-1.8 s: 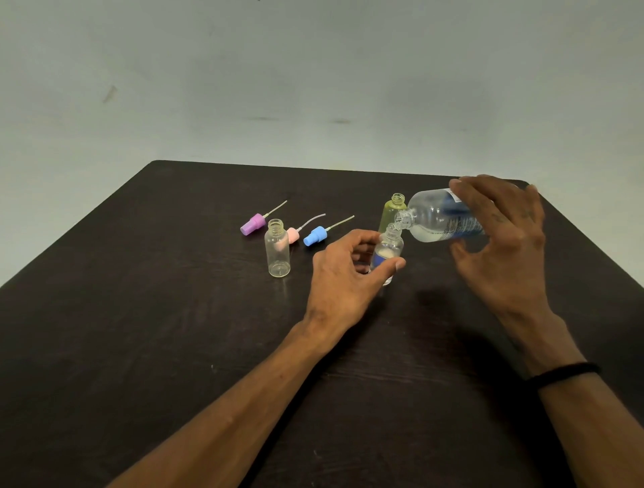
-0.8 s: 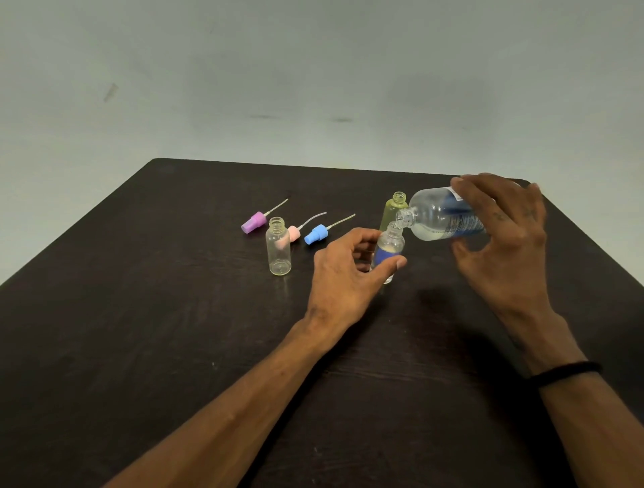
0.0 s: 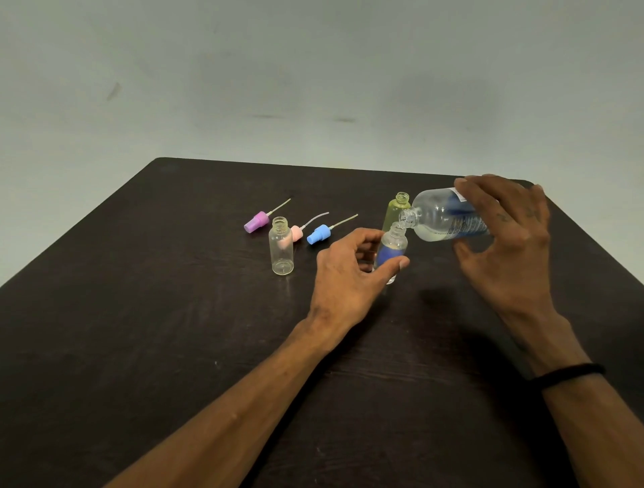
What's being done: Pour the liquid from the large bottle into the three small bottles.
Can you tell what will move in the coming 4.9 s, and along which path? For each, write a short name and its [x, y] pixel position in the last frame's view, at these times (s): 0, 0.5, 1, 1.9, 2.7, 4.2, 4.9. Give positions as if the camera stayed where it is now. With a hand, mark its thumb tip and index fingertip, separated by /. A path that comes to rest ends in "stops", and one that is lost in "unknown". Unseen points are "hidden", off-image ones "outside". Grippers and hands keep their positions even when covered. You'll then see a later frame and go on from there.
large clear bottle with blue label: [452, 213] [452, 214] [451, 214] [456, 214] [471, 224] stops
small clear bottle: [391, 253] [392, 253] [391, 253] [376, 238] [368, 224] [377, 213] [377, 213]
small pale-tinted clear bottle: [282, 247] [282, 247] [282, 247] [282, 247] [282, 247] [282, 247] [314, 246]
left hand: [405, 258]/[385, 233] [404, 258]/[385, 234] [405, 257]/[385, 234] [388, 242]/[371, 221] [383, 225]/[370, 208] [311, 250]/[253, 214] [339, 259]/[317, 221]
right hand: [463, 237]/[467, 183] [464, 237]/[465, 184] [460, 239]/[465, 185] [433, 238]/[469, 197] [445, 231]/[479, 206] [443, 237]/[478, 205] [439, 239]/[478, 204]

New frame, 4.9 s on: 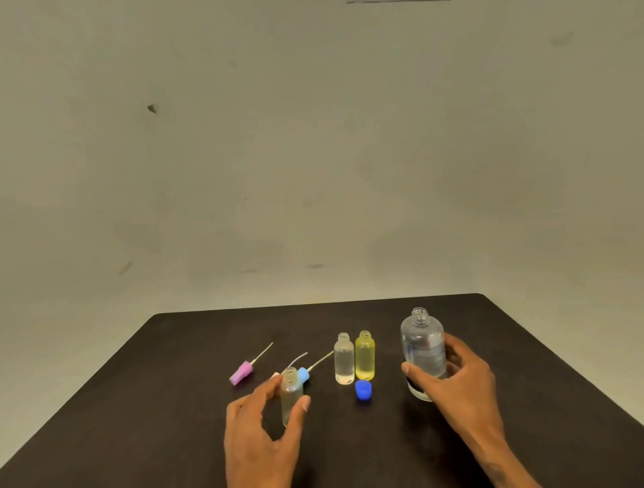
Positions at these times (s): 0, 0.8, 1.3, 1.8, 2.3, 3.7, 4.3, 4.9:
large clear bottle with blue label: [424, 354] [409, 353] [403, 354] [402, 355] [403, 354] stops
small pale-tinted clear bottle: [292, 396] [348, 388] [352, 391] [354, 395] [355, 397] stops
left hand: [316, 407]/[292, 372] [363, 394]/[345, 365] [366, 399]/[348, 367] stops
right hand: [403, 371]/[427, 335] [400, 380]/[414, 327] [404, 381]/[409, 328] [405, 385]/[407, 326] [409, 382]/[405, 327] [413, 379]/[405, 324] [417, 377]/[404, 324] [418, 375]/[404, 323]

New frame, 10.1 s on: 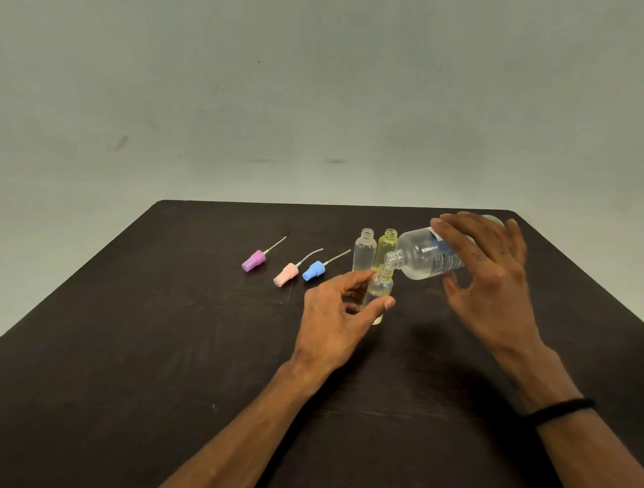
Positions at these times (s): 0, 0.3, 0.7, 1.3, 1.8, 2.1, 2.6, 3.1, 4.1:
small pale-tinted clear bottle: [378, 295] [378, 295] [378, 295] [378, 295] [378, 295] [379, 294] [378, 294] [378, 294] [343, 271]
left hand: [390, 296]/[373, 265] [391, 295]/[372, 265] [391, 297]/[372, 265] [390, 297]/[373, 265] [390, 295]/[373, 264] [390, 295]/[373, 264] [390, 295]/[371, 263] [389, 295]/[372, 265] [355, 273]/[341, 248]
right hand: [451, 273]/[442, 221] [450, 273]/[443, 220] [451, 273]/[444, 220] [451, 272]/[442, 220] [452, 271]/[442, 220] [452, 273]/[442, 220] [451, 273]/[441, 220] [444, 278]/[440, 223] [418, 277]/[450, 230]

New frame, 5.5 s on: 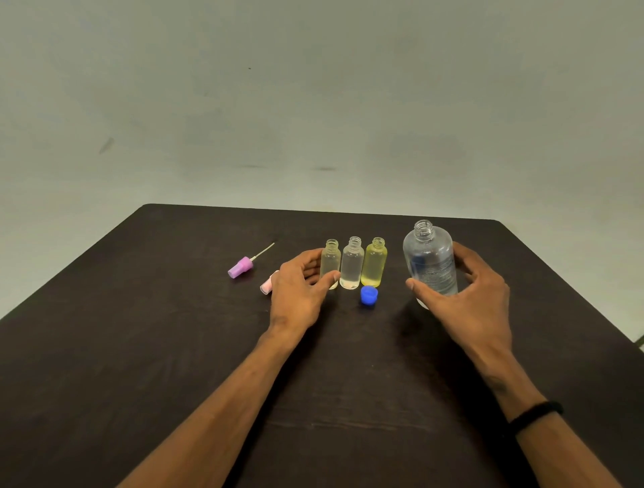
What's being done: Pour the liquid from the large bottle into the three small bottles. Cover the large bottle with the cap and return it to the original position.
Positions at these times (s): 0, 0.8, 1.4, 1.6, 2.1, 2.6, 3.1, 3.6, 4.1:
large clear bottle with blue label: [431, 265] [438, 263] [436, 266] [435, 267] [431, 270] [437, 268] [432, 276] [423, 286] [422, 284]
blue bottle cap: [369, 296] [369, 296] [369, 296] [374, 303] [383, 311] [397, 231] [435, 209] [425, 225] [423, 223]
left hand: [337, 275]/[326, 249] [382, 305]/[375, 274] [378, 307]/[377, 275] [375, 308]/[379, 289] [382, 315]/[398, 290] [407, 227]/[392, 220] [433, 195]/[419, 194] [425, 212]/[424, 204] [414, 215]/[419, 209]
right hand: [409, 285]/[440, 243] [414, 278]/[446, 242] [411, 280]/[445, 245] [410, 280]/[442, 247] [408, 282]/[432, 252] [433, 273]/[436, 253] [424, 289]/[426, 257] [411, 295]/[415, 260] [411, 299]/[418, 263]

